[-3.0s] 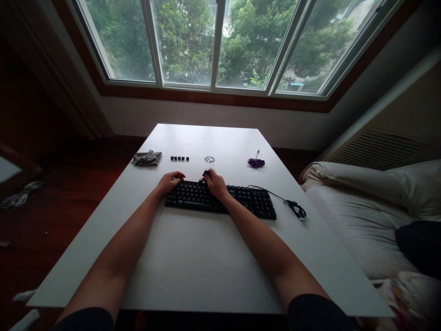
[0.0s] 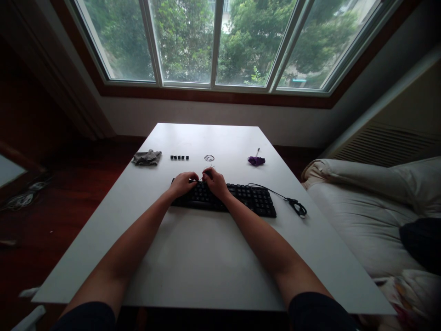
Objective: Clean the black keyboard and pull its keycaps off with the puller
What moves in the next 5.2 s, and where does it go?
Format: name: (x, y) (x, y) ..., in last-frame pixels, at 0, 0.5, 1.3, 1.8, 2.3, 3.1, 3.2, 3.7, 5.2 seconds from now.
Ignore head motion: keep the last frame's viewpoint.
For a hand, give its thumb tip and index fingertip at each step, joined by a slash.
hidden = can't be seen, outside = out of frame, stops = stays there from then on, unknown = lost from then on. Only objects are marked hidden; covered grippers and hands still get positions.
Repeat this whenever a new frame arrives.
black wire keycap puller: (208, 172) (210, 172) (205, 178) (202, 170) (191, 156) (190, 154) (189, 154) (189, 154) (206, 171)
black keycap: (200, 180) (198, 178) (199, 176) (198, 174) (191, 159) stops
left hand: (196, 183)/(199, 181) (197, 179)/(198, 177) (197, 177)/(199, 171) (175, 172)/(177, 171) stops
right hand: (205, 175)/(203, 174) (207, 173)/(206, 173) (200, 181)/(198, 176) (200, 175)/(200, 172) (191, 160)/(192, 157) (190, 158)/(191, 155) (190, 158)/(191, 155) (189, 158)/(191, 155) (203, 165)/(204, 170)

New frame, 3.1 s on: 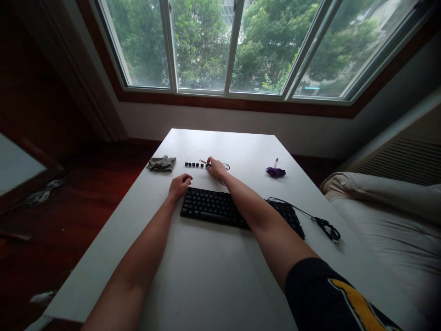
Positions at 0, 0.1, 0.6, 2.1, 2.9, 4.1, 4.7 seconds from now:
black wire keycap puller: (207, 163) (207, 163) (206, 163) (228, 183) (226, 184) (233, 183) (228, 184)
left hand: (190, 179)/(193, 180) (190, 180)/(193, 180) (190, 180)/(193, 180) (190, 181)/(193, 181) (192, 189)/(199, 185) stops
right hand: (208, 167)/(208, 163) (207, 167)/(208, 163) (207, 166)/(207, 164) (225, 178)/(225, 182) (222, 191)/(221, 191) (228, 183)/(229, 185) (224, 187)/(223, 188)

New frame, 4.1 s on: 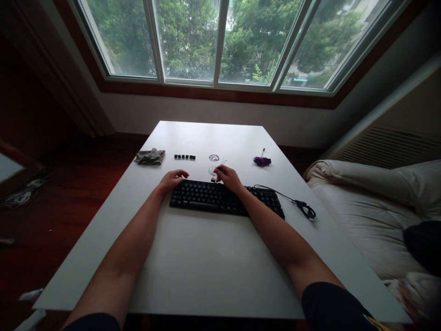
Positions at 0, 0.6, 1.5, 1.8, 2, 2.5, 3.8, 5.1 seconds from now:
black wire keycap puller: (219, 171) (214, 172) (215, 172) (218, 171) (221, 168) (226, 164) (197, 157) (198, 156)
black keycap: (214, 180) (211, 180) (211, 181) (214, 180) (214, 180) (214, 180) (197, 160) (197, 157)
right hand: (214, 171)/(215, 173) (210, 175)/(209, 176) (212, 173)/(211, 175) (214, 171)/(212, 172) (217, 168)/(214, 169) (223, 166)/(220, 167) (198, 159)/(198, 157) (197, 157)/(199, 155)

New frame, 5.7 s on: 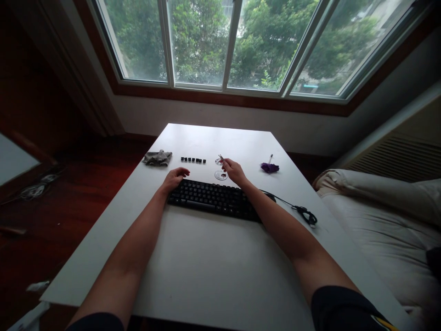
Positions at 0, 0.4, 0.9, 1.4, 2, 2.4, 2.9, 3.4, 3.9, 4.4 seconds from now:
black wire keycap puller: (223, 161) (232, 183) (229, 185) (231, 178) (220, 174) (219, 175) (220, 176) (218, 180) (222, 174) (220, 177)
right hand: (223, 163)/(219, 163) (231, 184)/(228, 185) (229, 188)/(225, 186) (232, 182)/(228, 177) (221, 172)/(220, 170) (218, 173)/(218, 172) (220, 175)/(220, 175) (219, 185)/(217, 183) (222, 176)/(223, 175) (219, 182)/(218, 177)

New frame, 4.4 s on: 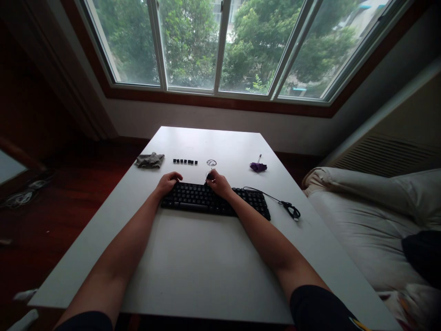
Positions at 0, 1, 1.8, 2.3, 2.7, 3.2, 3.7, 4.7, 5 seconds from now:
black wire keycap puller: (209, 177) (209, 178) (209, 176) (213, 172) (229, 166) (221, 162) (217, 182) (211, 179) (214, 179)
right hand: (208, 182)/(207, 177) (211, 181)/(205, 180) (210, 180)/(205, 180) (213, 177)/(209, 176) (221, 173)/(224, 169) (220, 171)/(222, 164) (214, 187)/(213, 183) (211, 183)/(207, 184) (213, 181)/(211, 178)

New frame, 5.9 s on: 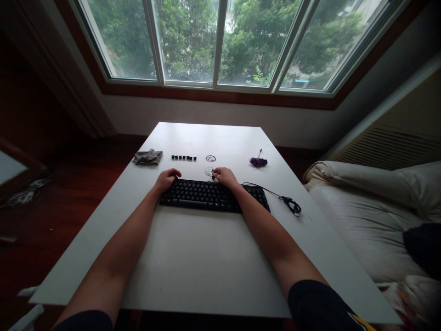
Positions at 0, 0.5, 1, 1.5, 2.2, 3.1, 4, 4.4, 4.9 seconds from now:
black wire keycap puller: (216, 174) (217, 173) (218, 171) (216, 173) (216, 173) (200, 155) (210, 163) (216, 168) (211, 173)
black keycap: (214, 177) (214, 178) (215, 178) (214, 178) (213, 178) (197, 159) stops
right hand: (214, 174)/(214, 175) (215, 176)/(214, 175) (219, 174)/(217, 174) (215, 178)/(214, 176) (214, 178)/(213, 177) (198, 159)/(198, 158) (208, 159)/(206, 163) (217, 161)/(215, 166) (209, 169)/(210, 172)

